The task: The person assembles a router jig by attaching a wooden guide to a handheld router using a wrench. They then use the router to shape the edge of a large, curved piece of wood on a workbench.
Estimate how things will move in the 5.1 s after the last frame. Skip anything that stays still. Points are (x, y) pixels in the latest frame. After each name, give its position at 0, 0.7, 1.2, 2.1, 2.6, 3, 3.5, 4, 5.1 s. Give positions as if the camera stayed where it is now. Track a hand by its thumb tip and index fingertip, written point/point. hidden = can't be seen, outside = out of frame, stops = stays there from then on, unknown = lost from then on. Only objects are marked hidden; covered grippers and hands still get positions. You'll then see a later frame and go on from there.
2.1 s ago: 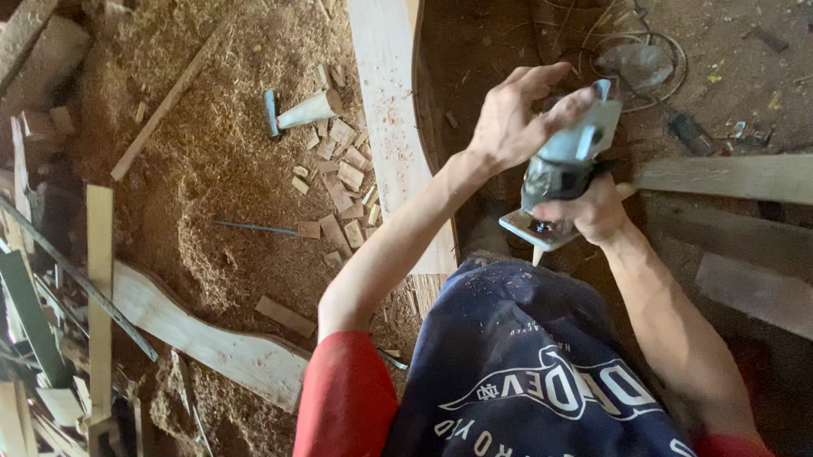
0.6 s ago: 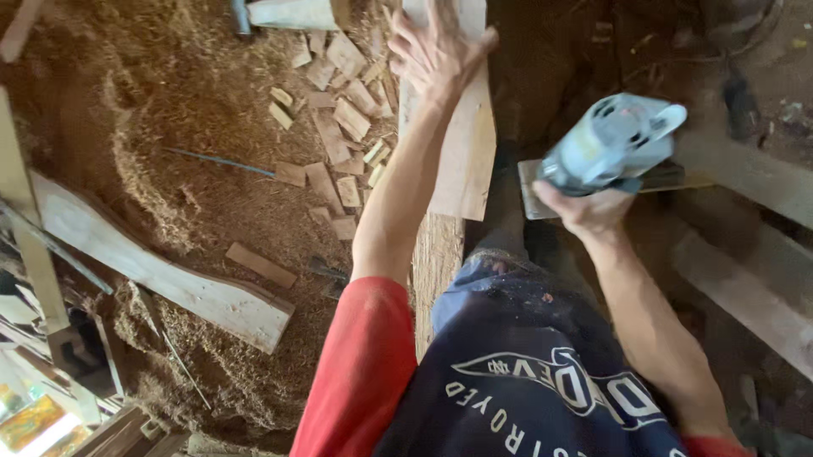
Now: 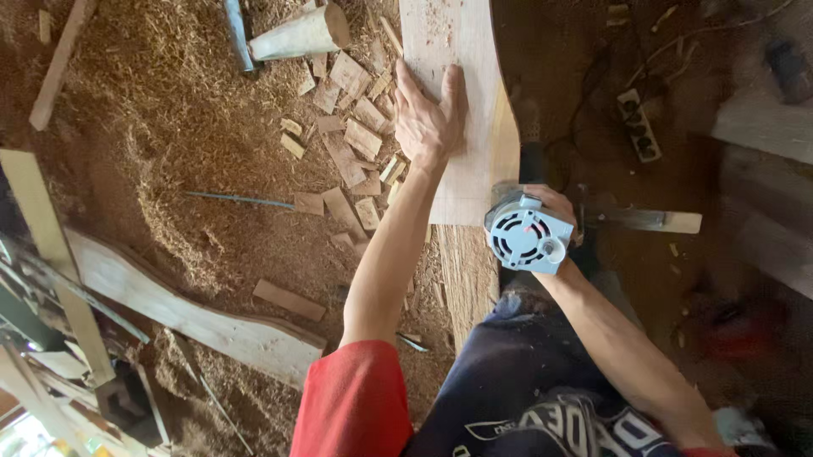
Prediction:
light blue handheld router with wooden guide: (526, 234) (534, 142) (521, 246) (533, 160) (526, 134) (521, 114) (509, 69) (611, 136) (499, 83)
large curved wooden board: (450, 57) (449, 64) (450, 66) (452, 64) (448, 59) (447, 55) (445, 52) (454, 49) outside
left hand: (456, 70)/(391, 59) (453, 68)/(394, 60) (447, 70)/(394, 62) (448, 72)/(395, 62) (447, 68)/(394, 62) (448, 67)/(395, 62) (447, 71)/(396, 65) (433, 46)/(402, 44) (434, 7)/(403, 23)
right hand: (495, 232)/(521, 199) (497, 147)/(525, 110) (498, 241)/(525, 219) (513, 140)/(532, 116) (502, 121)/(513, 97) (495, 102)/(505, 77) (467, 92)/(475, 67) (542, 166)/(581, 116) (479, 67)/(501, 40)

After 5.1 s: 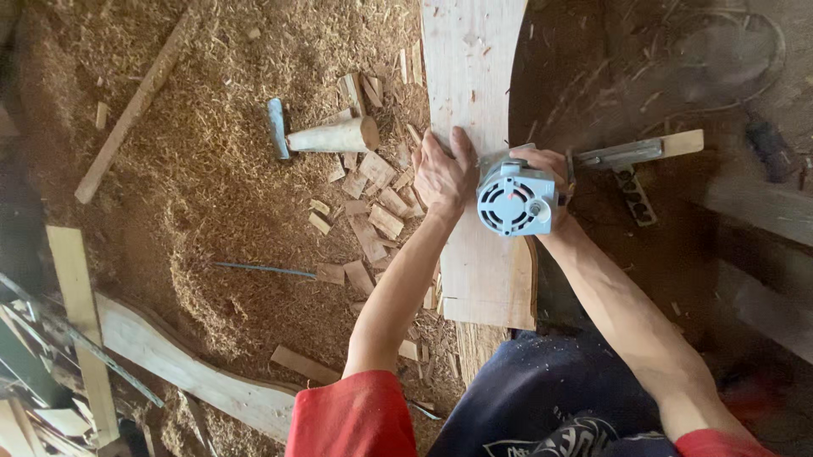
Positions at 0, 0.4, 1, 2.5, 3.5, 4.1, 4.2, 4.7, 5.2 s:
light blue handheld router with wooden guide: (516, 199) (513, 175) (512, 140) outside outside outside outside outside outside
large curved wooden board: (470, 121) (469, 114) (469, 110) (465, 99) (466, 89) stops
right hand: (498, 184)/(517, 168) (493, 164)/(512, 141) (473, 145)/(512, 113) (491, 16)/outside outside outside outside outside outside

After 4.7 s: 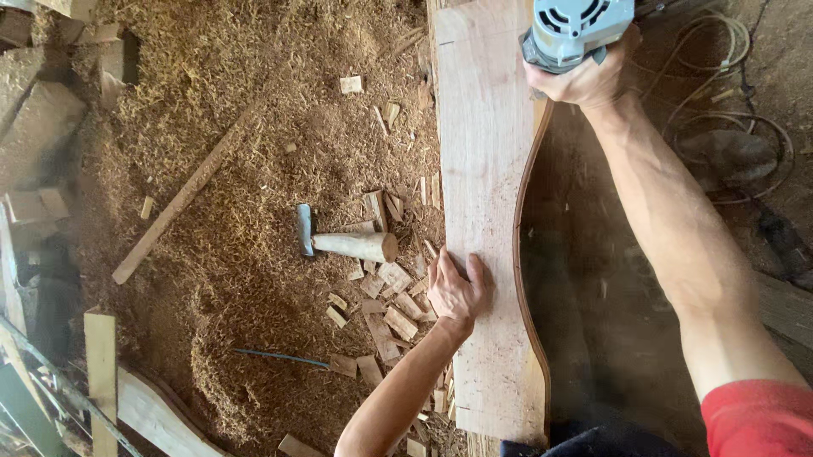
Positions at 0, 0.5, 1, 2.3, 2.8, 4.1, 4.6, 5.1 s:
light blue handheld router with wooden guide: (575, 27) outside outside (771, 341) (741, 319) outside (558, 424) (536, 371)
large curved wooden board: (480, 218) (481, 215) (481, 221) (483, 257) (483, 257) (488, 304) (483, 289) (480, 272)
left hand: (470, 256)/(441, 244) (470, 257)/(441, 248) (470, 253)/(441, 246) (603, 349)/(616, 385) (600, 336)/(601, 362) (487, 301)/(438, 278) (486, 301)/(439, 282) (481, 301)/(437, 285)
right hand: (528, 63)/(558, 17) (524, 31)/outside (543, 24)/outside (772, 340)/(732, 301) (734, 314)/(708, 294) outside (543, 419)/(561, 396) (518, 357)/(538, 343)

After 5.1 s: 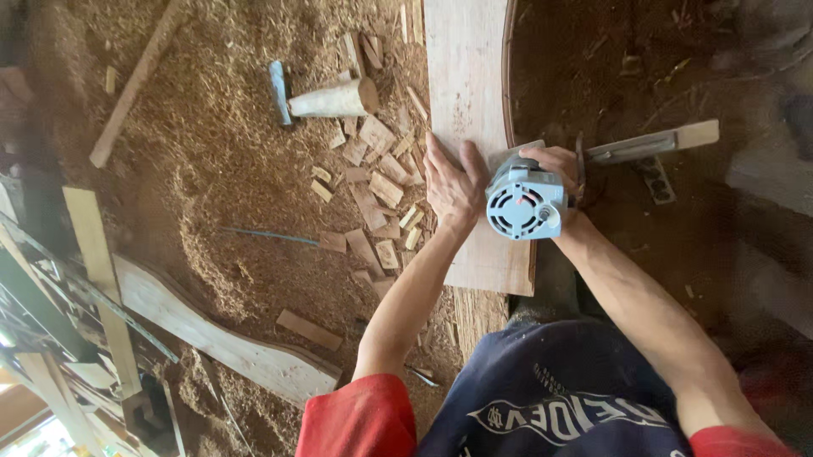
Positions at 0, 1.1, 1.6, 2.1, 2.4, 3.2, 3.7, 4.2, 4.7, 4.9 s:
light blue handheld router with wooden guide: (525, 202) (508, 60) outside outside outside outside outside outside outside outside
large curved wooden board: (467, 102) (469, 80) (466, 64) (467, 55) (466, 56) (466, 8) (466, 4) (465, 11) (467, 47) (469, 71)
left hand: (469, 142)/(423, 134) (469, 142)/(426, 134) (470, 142)/(426, 134) (471, 141)/(426, 132) (476, 133)/(428, 125) (509, 66)/(436, 16) (512, 67)/(436, 19) (509, 67)/(436, 19) (522, 112)/(445, 66) (531, 162)/(454, 105)
right hand: (506, 192)/(527, 169) (480, 68)/(519, 36) outside outside outside outside outside outside outside (767, 83)/outside

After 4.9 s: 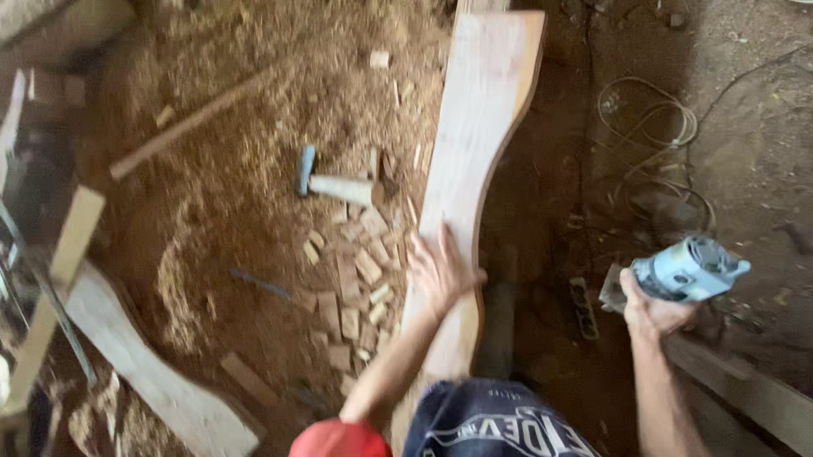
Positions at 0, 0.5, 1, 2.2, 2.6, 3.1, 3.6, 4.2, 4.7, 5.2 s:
light blue handheld router with wooden guide: (680, 273) (732, 387) (701, 390) (597, 339) (495, 376) (496, 350) (500, 325) (499, 288) (497, 261) (534, 281)
large curved wooden board: (452, 203) (457, 226) (478, 213) (465, 206) (457, 220) (458, 208) (458, 203) (457, 198) (457, 203) (457, 212)
left hand: (483, 276)/(436, 220) (496, 253)/(443, 213) (477, 213)/(475, 198) (487, 179)/(454, 145) (451, 239)/(416, 217) stops
right hand: (632, 265)/(694, 254) (695, 380)/(748, 372) (661, 378)/(719, 377) (555, 335)/(565, 341) (484, 369)/(489, 352) (487, 335)/(497, 324) (489, 311)/(500, 299) (489, 275)/(496, 260) (480, 249)/(496, 228) (493, 301)/(510, 266)

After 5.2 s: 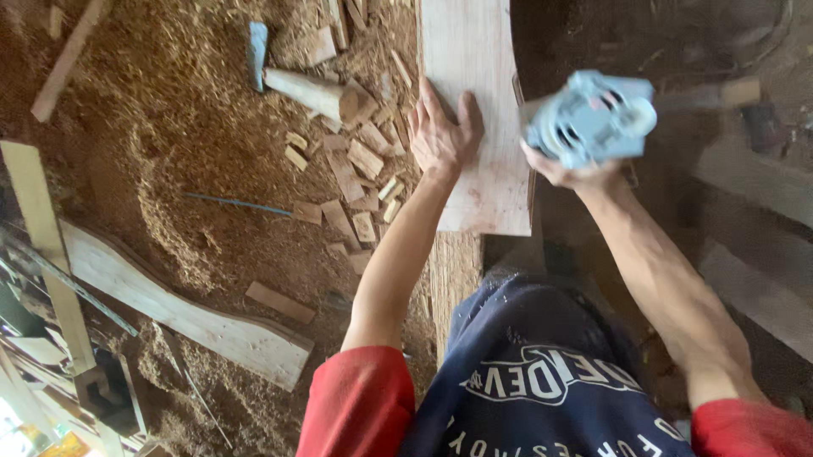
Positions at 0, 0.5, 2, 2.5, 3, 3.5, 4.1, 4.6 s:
light blue handheld router with wooden guide: (587, 122) (548, 245) (536, 109) (523, 75) (518, 49) (612, 154) (549, 250) (552, 220)
large curved wooden board: (466, 53) (468, 60) (467, 46) (465, 35) (462, 24) (483, 104) (470, 92) (469, 84)
right hand: (532, 162)/(550, 110) (506, 247)/(548, 219) (516, 87)/(524, 68) (499, 61)/(514, 29) (492, 50)/(513, 7) (536, 155)/(557, 128) (523, 247)/(564, 217) (534, 208)/(558, 183)

